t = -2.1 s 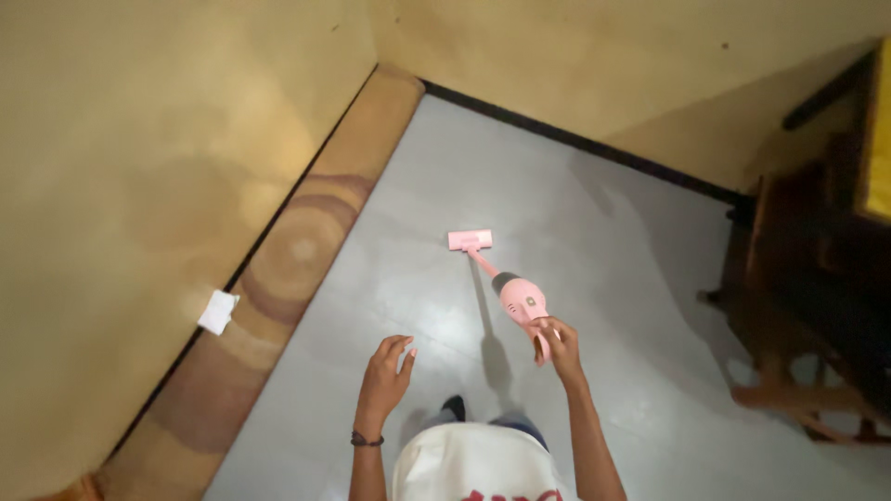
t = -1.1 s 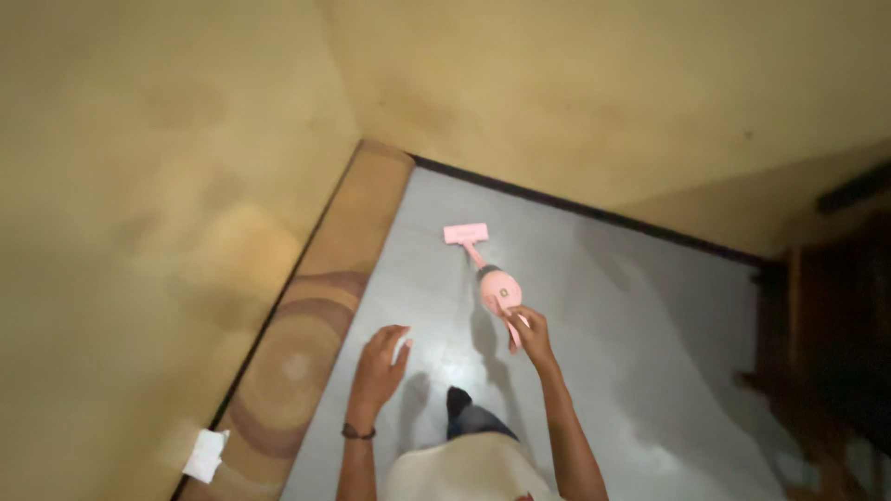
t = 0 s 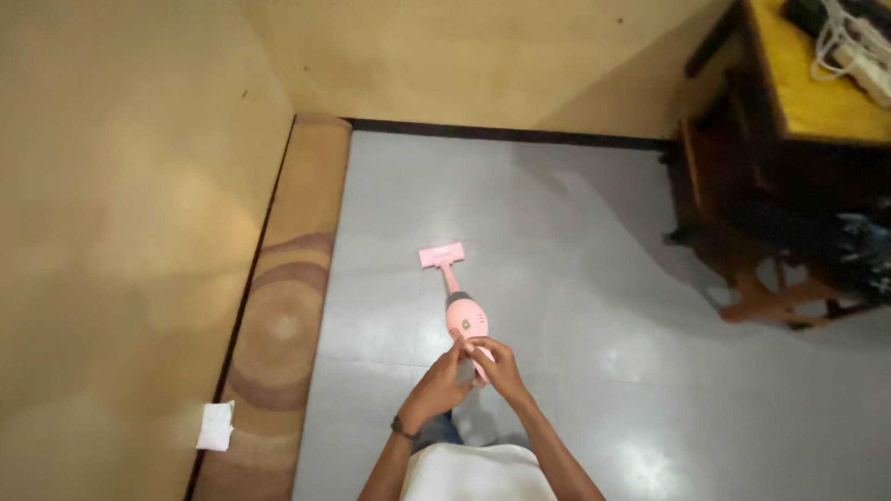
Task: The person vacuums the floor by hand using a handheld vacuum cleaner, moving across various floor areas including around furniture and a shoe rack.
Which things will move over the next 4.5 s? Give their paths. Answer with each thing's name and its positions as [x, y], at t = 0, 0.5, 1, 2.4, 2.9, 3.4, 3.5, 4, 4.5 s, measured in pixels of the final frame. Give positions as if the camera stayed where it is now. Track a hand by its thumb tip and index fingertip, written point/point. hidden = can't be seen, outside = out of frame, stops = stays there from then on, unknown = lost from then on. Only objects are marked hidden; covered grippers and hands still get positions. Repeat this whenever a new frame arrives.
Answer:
pink handheld vacuum cleaner: [462, 308] [503, 357] [466, 380] [430, 182] [444, 184] [421, 244] [424, 248] [451, 316] outside
left hand: [475, 380]/[464, 335] [543, 435]/[497, 379] [486, 433]/[457, 395] [409, 200]/[418, 192] [420, 203]/[426, 190] [395, 277]/[403, 261] [396, 283]/[403, 265] [436, 357]/[433, 324] outside
right hand: [472, 348]/[465, 347] [508, 431]/[520, 386] [607, 461]/[610, 428] [521, 234]/[521, 218] [525, 253]/[533, 239] [506, 360]/[517, 343] [501, 370]/[515, 354] outside outside

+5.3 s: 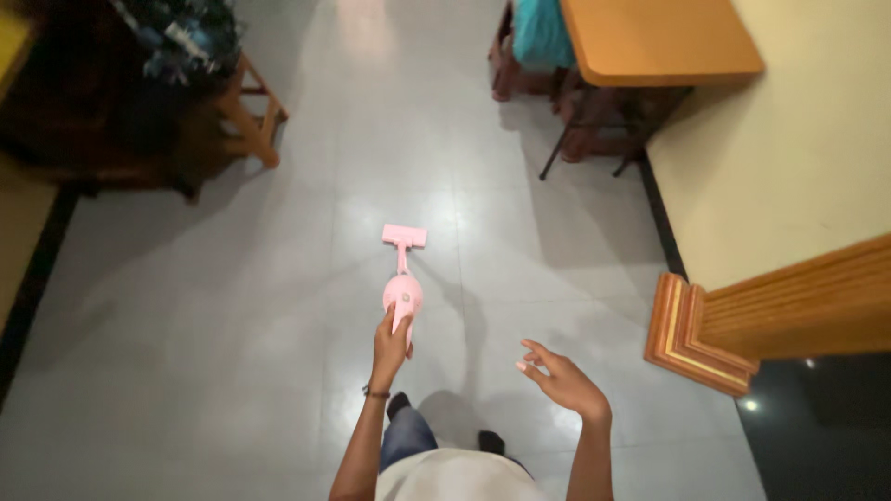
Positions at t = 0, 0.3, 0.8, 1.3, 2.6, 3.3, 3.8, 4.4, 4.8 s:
pink handheld vacuum cleaner: [402, 287] [381, 256] [344, 340] [288, 432] [323, 256] [367, 185] [339, 220] [292, 299] [285, 381]
left hand: [408, 316]/[398, 301] [388, 283]/[380, 267] [347, 384]/[341, 359] [273, 482]/[274, 450] [302, 280]/[308, 270] [355, 203]/[358, 196] [327, 248]/[328, 233] [276, 326]/[282, 312] [274, 426]/[282, 394]
right hand: [520, 366]/[524, 343] [460, 376]/[473, 352] [435, 421]/[450, 393] outside [437, 334]/[450, 321] [457, 232]/[466, 222] [416, 300]/[432, 289] [366, 439]/[391, 422] outside

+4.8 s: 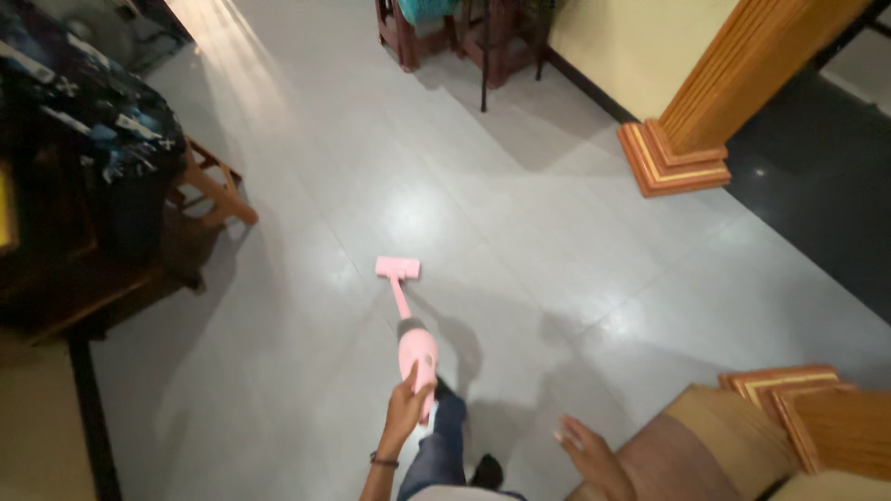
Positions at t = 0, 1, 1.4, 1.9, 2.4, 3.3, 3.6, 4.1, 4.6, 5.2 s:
pink handheld vacuum cleaner: [415, 340] [379, 302] [363, 231] [407, 117] [435, 82] [378, 124] [352, 152] [315, 198] [300, 192] [322, 128]
left hand: [430, 378]/[417, 353] [385, 340]/[380, 318] [355, 266]/[359, 251] [387, 135]/[396, 130] [407, 91]/[412, 93] [357, 144]/[366, 137] [335, 186]/[345, 164] [287, 235]/[304, 208] [255, 226]/[279, 200] [281, 154]/[303, 136]
right hand: [552, 423]/[557, 404] [512, 329]/[518, 311] [487, 285]/[495, 272] [503, 169]/[513, 163] [504, 122]/[519, 122] [410, 196]/[428, 191] [373, 224]/[395, 217] [327, 317]/[352, 318] [315, 267]/[343, 260] [351, 177]/[378, 177]

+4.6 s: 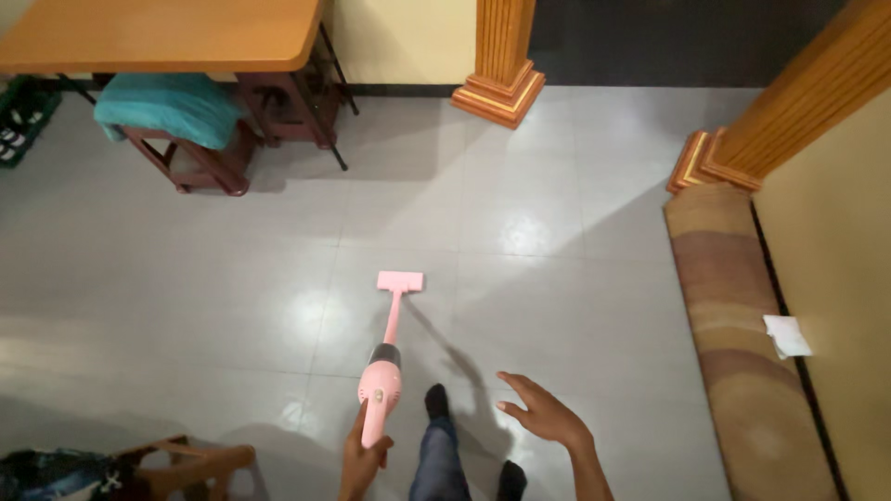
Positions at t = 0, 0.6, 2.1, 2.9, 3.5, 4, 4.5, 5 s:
pink handheld vacuum cleaner: [383, 367] [342, 296] [407, 130] [402, 167] [387, 257] [438, 328] [446, 361] [433, 301]
left hand: [385, 440]/[370, 395] [336, 355]/[330, 321] [418, 158]/[400, 150] [410, 195]/[401, 189] [390, 297]/[378, 289] [462, 375]/[436, 354] [472, 399]/[444, 380] [439, 327]/[430, 321]
right hand: [502, 403]/[502, 373] [446, 300]/[456, 280] [489, 126]/[490, 121] [498, 155]/[501, 148] [497, 246]/[497, 237] [576, 371]/[573, 353] [612, 396]/[612, 371] [494, 309]/[494, 287]

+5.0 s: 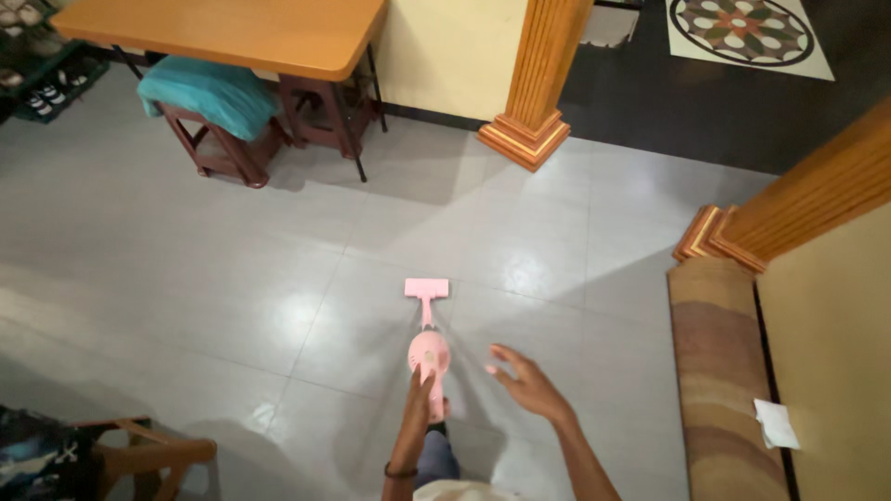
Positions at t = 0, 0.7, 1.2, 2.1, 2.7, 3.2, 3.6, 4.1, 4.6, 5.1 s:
pink handheld vacuum cleaner: [429, 344] [432, 266] [459, 171] [489, 149] [492, 192] [501, 257] [548, 338] [622, 454] [600, 387] [527, 314]
left hand: [431, 374]/[422, 363] [441, 285]/[436, 285] [486, 199]/[479, 195] [451, 169]/[447, 164] [430, 239]/[426, 232] [449, 313]/[442, 306] [506, 362]/[494, 356] [585, 476]/[568, 467] [523, 481]/[508, 468] [467, 389]/[456, 380]
right hand: [489, 368]/[493, 344] [442, 303]/[463, 288] [481, 184]/[487, 177] [510, 184]/[511, 171] [510, 227]/[515, 212] [527, 298]/[529, 278] [586, 394]/[579, 375] outside [648, 426]/[644, 425] [574, 335]/[573, 336]

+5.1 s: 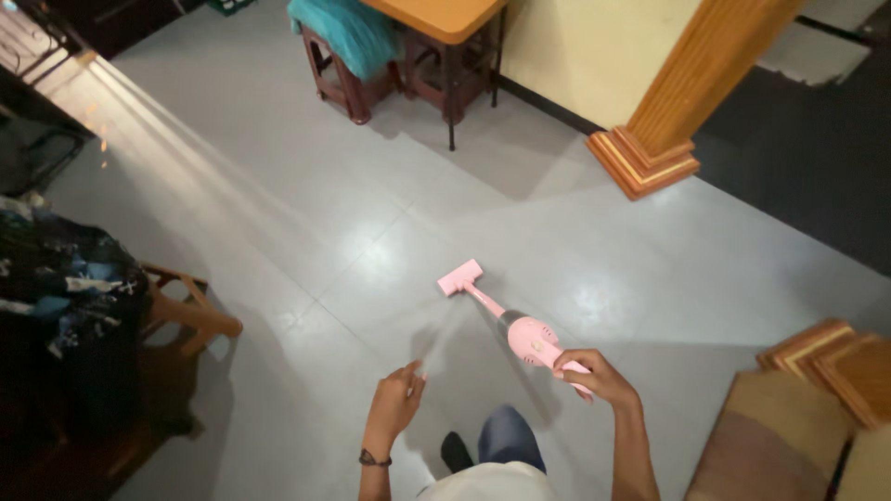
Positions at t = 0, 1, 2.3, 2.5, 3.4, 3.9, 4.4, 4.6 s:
pink handheld vacuum cleaner: [522, 331] [443, 131] outside outside outside outside outside outside
left hand: [425, 374]/[419, 360] [368, 201]/[359, 197] outside outside outside outside outside outside
right hand: [559, 375]/[559, 376] [477, 153]/[476, 156] outside outside outside outside outside outside

